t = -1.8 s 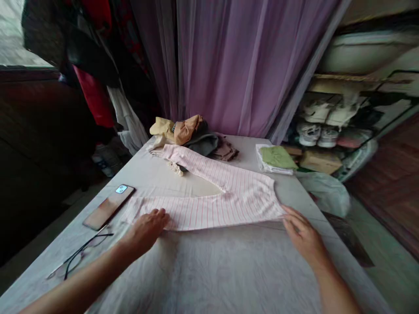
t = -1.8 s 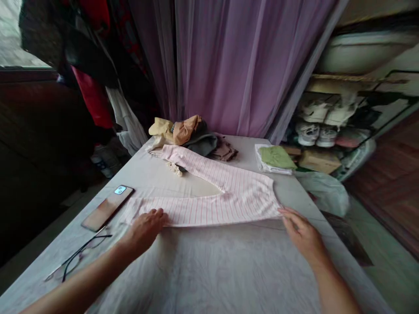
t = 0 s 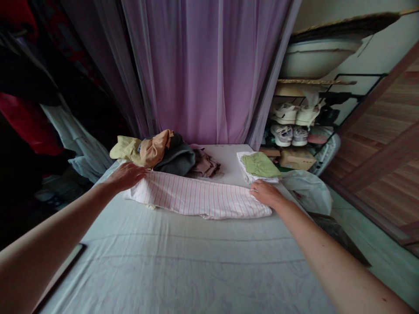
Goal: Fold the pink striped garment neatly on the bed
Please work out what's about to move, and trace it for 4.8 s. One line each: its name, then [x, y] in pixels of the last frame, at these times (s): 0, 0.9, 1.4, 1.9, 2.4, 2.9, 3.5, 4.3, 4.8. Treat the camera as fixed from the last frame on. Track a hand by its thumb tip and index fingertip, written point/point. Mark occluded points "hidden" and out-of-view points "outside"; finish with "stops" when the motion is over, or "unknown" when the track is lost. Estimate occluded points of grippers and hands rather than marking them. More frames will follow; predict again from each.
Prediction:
pink striped pants: [200, 197] [209, 226] [209, 230] [208, 231] [208, 230] [209, 229] [209, 228] [209, 245] [210, 242]
right hand: [252, 191]/[253, 193] [292, 243]/[280, 238] [295, 247]/[283, 243] [297, 248]/[285, 243] [298, 249]/[286, 242] [300, 246]/[289, 239] [280, 230]/[286, 228] [258, 219]/[251, 211] [220, 211]/[218, 211]

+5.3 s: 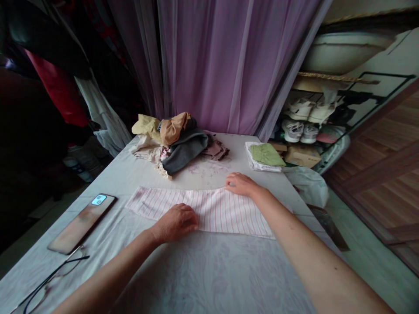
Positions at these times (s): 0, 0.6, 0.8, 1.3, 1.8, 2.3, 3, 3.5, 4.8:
left hand: [199, 225]/[196, 227] [189, 214]/[193, 203] [189, 214]/[192, 202] [189, 215]/[194, 201] [188, 214]/[193, 202] [188, 214]/[194, 202] [189, 215]/[193, 200] [181, 207]/[181, 193] [142, 192]/[138, 198]
right hand: [225, 188]/[226, 189] [223, 186]/[232, 195] [229, 195]/[233, 198] [229, 196]/[228, 195] [230, 186]/[228, 186] [235, 193]/[230, 196] [236, 187]/[230, 180] [219, 203]/[219, 192] [222, 203]/[220, 195]

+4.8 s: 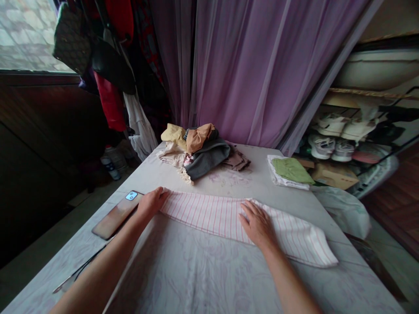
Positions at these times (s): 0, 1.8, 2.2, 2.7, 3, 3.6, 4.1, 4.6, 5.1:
pink striped pants: [229, 217] [228, 214] [229, 211] [227, 214] [225, 211] [227, 208] [231, 210] stops
left hand: [167, 193]/[162, 198] [165, 185]/[163, 185] [192, 181]/[188, 169] [188, 169]/[187, 159] [187, 185]/[186, 173] [219, 223]/[216, 225] [220, 223]/[217, 224] [211, 223]/[213, 220] [183, 213]/[183, 211]
right hand: [242, 214]/[240, 205] [303, 227]/[308, 239] [311, 218]/[317, 216] [306, 221]/[311, 218] [312, 230]/[311, 234] [321, 239]/[317, 240] [321, 240]/[319, 237] [268, 237]/[266, 222] [234, 233]/[229, 231]

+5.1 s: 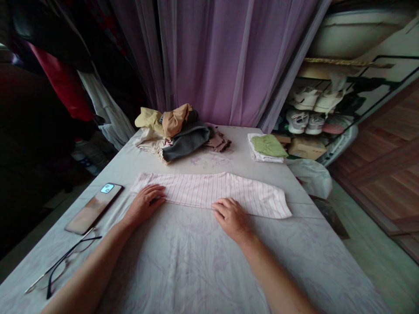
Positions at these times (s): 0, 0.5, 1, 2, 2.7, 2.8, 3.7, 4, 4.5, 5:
left hand: [164, 198]/[165, 197] [163, 200]/[162, 201] [170, 209]/[173, 190] [145, 176]/[143, 175] [143, 179]/[140, 179] [143, 180]/[139, 182] [139, 169]/[138, 173] [142, 177]/[138, 176] [144, 176]/[141, 180] [147, 174]/[145, 171]
right hand: [214, 210]/[210, 208] [216, 208]/[213, 211] [201, 221]/[198, 204] [202, 210]/[199, 199] [203, 210]/[201, 199] unknown

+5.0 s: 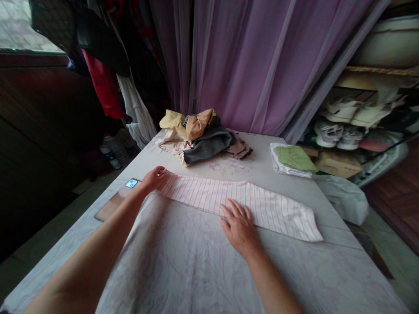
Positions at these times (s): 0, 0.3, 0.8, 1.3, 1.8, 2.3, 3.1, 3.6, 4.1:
left hand: [167, 174]/[166, 170] [167, 175]/[168, 172] [166, 177]/[166, 177] [168, 172]/[162, 176] [166, 176]/[161, 182] [164, 176]/[158, 181] [195, 192]/[192, 179] stops
right hand: [223, 218]/[220, 206] [223, 218]/[220, 206] [223, 218]/[220, 206] [223, 218]/[219, 207] [223, 218]/[220, 206] [229, 212]/[223, 204] [246, 183]/[243, 185] unknown

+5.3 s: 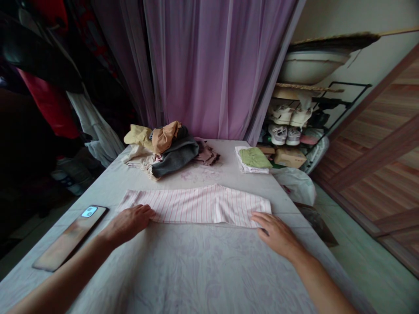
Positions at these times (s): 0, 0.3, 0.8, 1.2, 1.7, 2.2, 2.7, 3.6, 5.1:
pink striped pants: [200, 206] [200, 204] [202, 197] [203, 203] [204, 205] [203, 203] stops
right hand: [261, 230]/[248, 220] [250, 229]/[246, 217] [255, 220]/[247, 210] [286, 200]/[283, 198] [257, 189]/[255, 185] [226, 227]/[224, 230] [226, 228]/[223, 232] [243, 218]/[238, 217] [277, 209]/[274, 205]

